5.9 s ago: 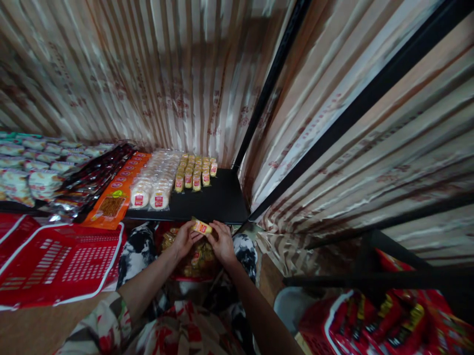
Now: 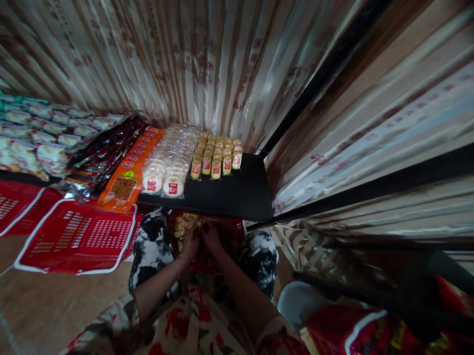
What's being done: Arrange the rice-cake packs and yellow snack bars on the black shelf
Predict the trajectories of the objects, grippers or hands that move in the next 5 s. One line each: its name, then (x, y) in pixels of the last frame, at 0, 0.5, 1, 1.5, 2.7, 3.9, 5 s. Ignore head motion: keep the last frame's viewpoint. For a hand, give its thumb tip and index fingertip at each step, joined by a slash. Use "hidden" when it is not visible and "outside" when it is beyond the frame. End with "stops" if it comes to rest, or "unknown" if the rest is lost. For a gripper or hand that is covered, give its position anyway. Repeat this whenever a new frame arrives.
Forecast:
yellow snack bar with red label: hidden (216, 226) (226, 231) (229, 221) (243, 170) (241, 164) (236, 165)
left hand: (196, 238)/(199, 225) (206, 239)/(209, 226) (217, 234)/(218, 222) (222, 217)/(225, 206) (238, 182)/(243, 171) (234, 184)/(241, 173) (231, 180)/(238, 170)
right hand: (202, 228)/(202, 220) (216, 231)/(218, 217) (231, 232)/(237, 223) (234, 224)/(234, 223) (244, 175)/(243, 172) (247, 169)/(246, 165) (251, 151)/(248, 149)

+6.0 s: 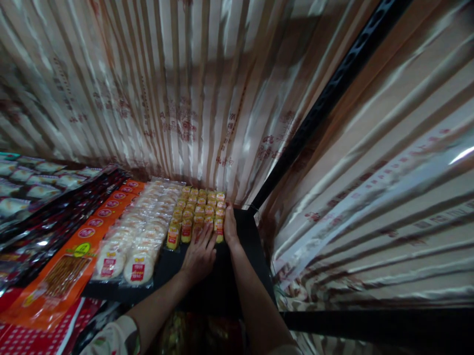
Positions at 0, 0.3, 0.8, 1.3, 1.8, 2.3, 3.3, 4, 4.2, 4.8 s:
left hand: (215, 250)/(219, 233) (214, 250)/(217, 233) (186, 260)/(187, 241) (191, 250)/(191, 233) (185, 259)/(186, 242) (183, 255)/(178, 235) (198, 254)/(202, 236) (201, 248)/(203, 232) (201, 249)/(203, 233) (202, 256)/(212, 240)
right hand: (230, 208)/(227, 202) (223, 214)/(226, 205) stops

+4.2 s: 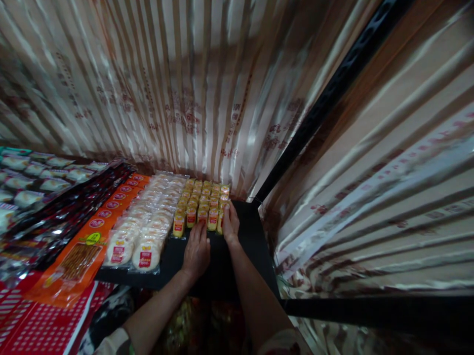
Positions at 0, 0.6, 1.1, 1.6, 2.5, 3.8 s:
left hand: (206, 239)/(208, 224) (207, 246)/(216, 231) (210, 245)/(219, 228) (221, 239)/(221, 224) (222, 243)/(224, 227) (222, 243)/(227, 226)

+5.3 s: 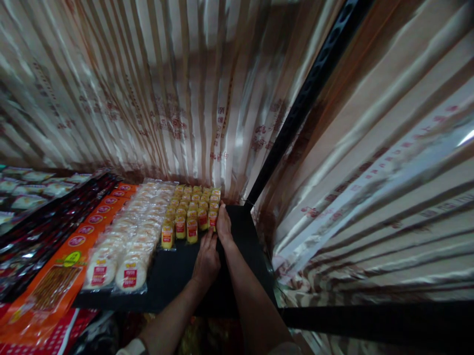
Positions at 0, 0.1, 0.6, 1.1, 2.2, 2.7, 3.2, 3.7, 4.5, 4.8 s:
left hand: (212, 251)/(217, 234) (212, 251)/(218, 233) (216, 248)/(219, 231) (216, 247)/(218, 237) (192, 255)/(198, 237) (190, 252)/(197, 236) (186, 252)/(187, 234) (185, 258)/(189, 239) (180, 264)/(184, 249) (183, 331)/(196, 327)
right hand: (224, 203)/(217, 202) (222, 204)/(215, 202) (219, 223)/(217, 217) (215, 222)/(217, 215) (218, 223)/(220, 216) (218, 223)/(220, 216) (221, 222)/(223, 217) (222, 223)/(223, 217) (233, 225)/(229, 218) (210, 304)/(201, 291)

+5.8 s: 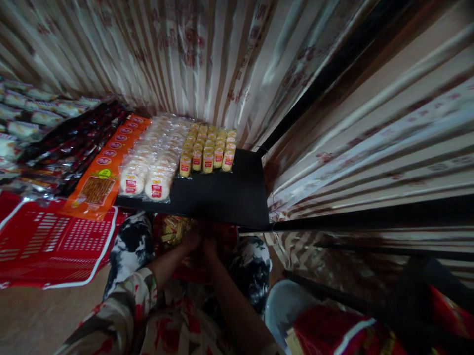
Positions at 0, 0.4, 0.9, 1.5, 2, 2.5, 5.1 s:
yellow snack bar with red label: hidden hidden (200, 232) (208, 223) (215, 203) (221, 174) (227, 161)
left hand: (201, 232)/(204, 231) (201, 242)/(208, 230) (192, 241)/(195, 228) (204, 250)/(203, 235) (214, 222)/(210, 213) (219, 194)/(225, 184) unknown

